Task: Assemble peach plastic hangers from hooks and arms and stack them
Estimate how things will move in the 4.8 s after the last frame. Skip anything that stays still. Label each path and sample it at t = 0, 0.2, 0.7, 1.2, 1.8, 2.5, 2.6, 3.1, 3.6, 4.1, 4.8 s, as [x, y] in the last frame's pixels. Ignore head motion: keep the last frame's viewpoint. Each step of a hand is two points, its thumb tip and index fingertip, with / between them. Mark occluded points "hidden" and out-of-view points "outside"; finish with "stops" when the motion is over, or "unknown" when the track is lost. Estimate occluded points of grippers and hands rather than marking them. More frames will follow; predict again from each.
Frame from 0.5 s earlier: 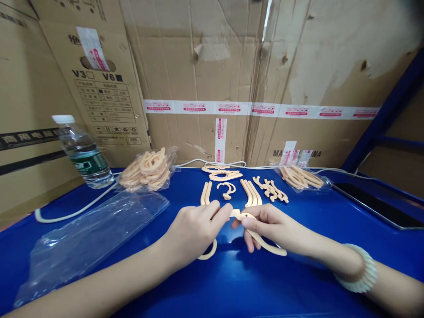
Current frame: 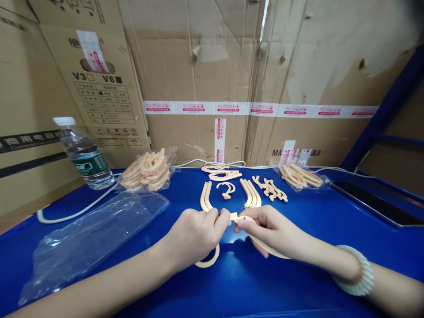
peach plastic hanger arm: [224, 216] [224, 217] [202, 215] [199, 217] [205, 214] [217, 209] [217, 211] [212, 212] [210, 210] [199, 197] [200, 202]
peach plastic hanger hook: [211, 259] [211, 260] [202, 245] [209, 218] [223, 204] [250, 197] [253, 199] [251, 206] [252, 207] [251, 203] [248, 200]
small peach hanger clip: [264, 243] [264, 244] [254, 220] [277, 175] [270, 185] hidden hidden hidden hidden hidden hidden
left hand: [216, 218]/[221, 221] [217, 218]/[220, 223] [214, 201]/[209, 208] [217, 190]/[213, 204] [209, 182]/[204, 195] [213, 193]/[209, 173] [223, 208]/[224, 188] [229, 228]/[228, 234] [220, 227]/[225, 240] [197, 201]/[204, 207] [213, 217]/[214, 201]
right hand: [236, 221]/[240, 239] [235, 224]/[250, 241] [243, 212]/[243, 226] [277, 173]/[267, 174] [274, 183]/[256, 174] [242, 232]/[235, 221] [242, 231]/[235, 221] [239, 239]/[237, 232] [236, 244]/[232, 237] [245, 208]/[244, 206] [243, 204]/[239, 200]

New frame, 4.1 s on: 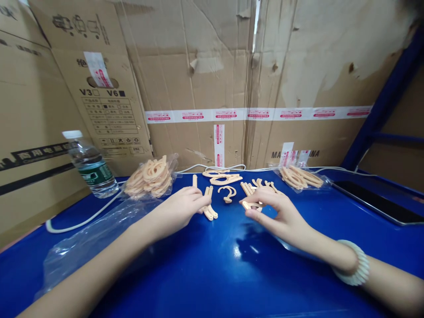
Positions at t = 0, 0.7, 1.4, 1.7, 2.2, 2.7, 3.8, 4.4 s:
peach plastic hanger arm: [201, 202] [202, 207] [201, 200] [200, 197] [202, 193] [202, 192] [201, 199] [201, 199]
peach plastic hanger hook: [251, 206] [249, 203] [226, 196] stops
left hand: [199, 205]/[207, 212] [215, 222]/[216, 205] [213, 216]/[215, 209] [212, 215]/[214, 208] [212, 210]/[214, 203] [213, 209]/[215, 201] [210, 176]/[210, 171] [213, 174]/[212, 171]
right hand: [245, 211]/[244, 209] [244, 208]/[240, 203] [227, 204]/[223, 205] [231, 210]/[221, 199] [277, 205]/[259, 188] [283, 205]/[265, 196] [269, 188]/[262, 188] [270, 187]/[262, 185]

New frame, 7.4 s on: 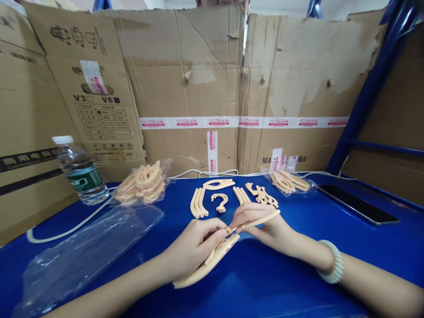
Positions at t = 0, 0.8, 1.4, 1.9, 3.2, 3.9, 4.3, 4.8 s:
peach folding hanger: [209, 261] [206, 268] [201, 239] [205, 237] [215, 227] [206, 222] stops
small peach hanger clip: [257, 221] [261, 255] [274, 175] [268, 190] hidden hidden hidden hidden
left hand: [230, 230]/[228, 245] [226, 233]/[215, 251] [221, 210]/[223, 214] [216, 213]/[220, 210] [219, 209]/[220, 216] [207, 209]/[212, 215] [209, 210]/[213, 219] [207, 208]/[213, 214]
right hand: [238, 227]/[231, 231] [238, 240]/[239, 244] [268, 182]/[264, 173] [269, 191]/[264, 189] [232, 232]/[231, 236] [242, 216]/[236, 220] [237, 207]/[231, 207] [239, 212]/[232, 214]

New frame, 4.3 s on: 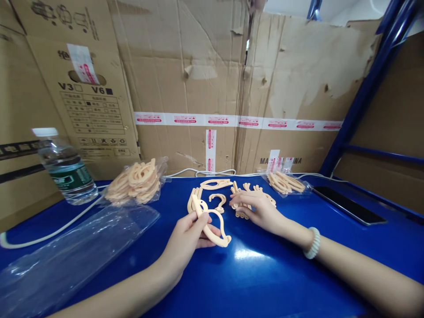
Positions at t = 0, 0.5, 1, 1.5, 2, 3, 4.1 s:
peach folding hanger: [208, 228] [207, 225] [206, 222] [206, 215] [213, 209] [216, 226] [197, 240]
small peach hanger clip: hidden hidden hidden hidden [241, 221] [258, 250] [260, 192]
peach plastic hanger hook: [218, 218] [218, 216] [218, 213] [229, 245] [217, 240] [207, 269] [202, 232]
left hand: [209, 212]/[213, 221] [207, 210]/[213, 216] [212, 208]/[212, 205] [212, 209]/[216, 201] [212, 212]/[221, 206] [215, 225]/[220, 221] [209, 204]/[207, 213]
right hand: [237, 208]/[231, 209] [238, 214]/[231, 215] [242, 215]/[230, 207] [238, 233]/[226, 225] [242, 210]/[238, 205] [228, 223]/[229, 242] [263, 189]/[255, 192]

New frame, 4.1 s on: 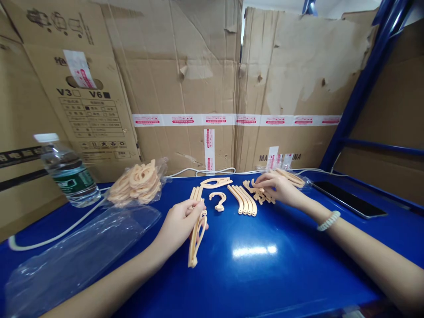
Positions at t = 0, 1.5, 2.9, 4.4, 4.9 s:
peach folding hanger: [197, 237] [213, 220] [188, 205] [186, 202] [186, 202]
peach plastic hanger hook: [202, 230] [244, 208] [244, 205] [218, 197] [218, 197]
left hand: [208, 202]/[207, 211] [228, 240]/[229, 235] [184, 210]/[194, 213] [219, 242]/[219, 244] [218, 242]/[221, 244]
right hand: [262, 186]/[253, 189] [231, 244]/[233, 237] [238, 207]/[234, 204] [222, 180]/[218, 175] [219, 171]/[218, 170]

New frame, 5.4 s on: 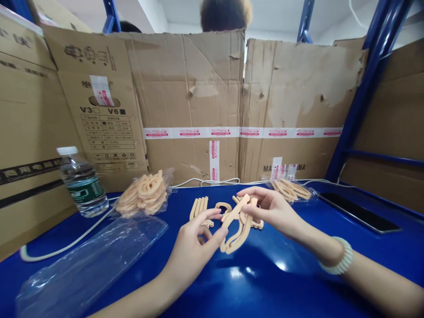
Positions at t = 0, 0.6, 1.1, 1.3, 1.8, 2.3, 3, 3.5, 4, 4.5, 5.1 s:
peach folding hanger: [237, 224] [230, 233] [227, 228] [225, 235] [216, 265] [219, 265] [216, 290] [215, 259] [222, 254] [218, 247] [218, 238]
small peach hanger clip: hidden hidden [258, 203] [247, 184] [251, 210] [257, 219] [279, 275] [272, 188] [268, 200] hidden hidden
left hand: [226, 229]/[223, 215] [222, 224]/[221, 228] [211, 212]/[210, 222] [214, 215]/[211, 225] [229, 229]/[229, 240] [235, 241]/[237, 250] [232, 245]/[226, 267] [227, 222]/[231, 227] [225, 221]/[231, 218] [208, 210]/[224, 215] [194, 213]/[198, 210]
right hand: [242, 207]/[237, 196] [241, 223]/[247, 227] [249, 209]/[253, 215] [249, 204]/[253, 209] [236, 235]/[238, 230] [238, 236]/[237, 235] [246, 253]/[243, 261] [274, 199]/[268, 193] [261, 197]/[257, 194] [233, 268]/[233, 272] [236, 244]/[234, 251]

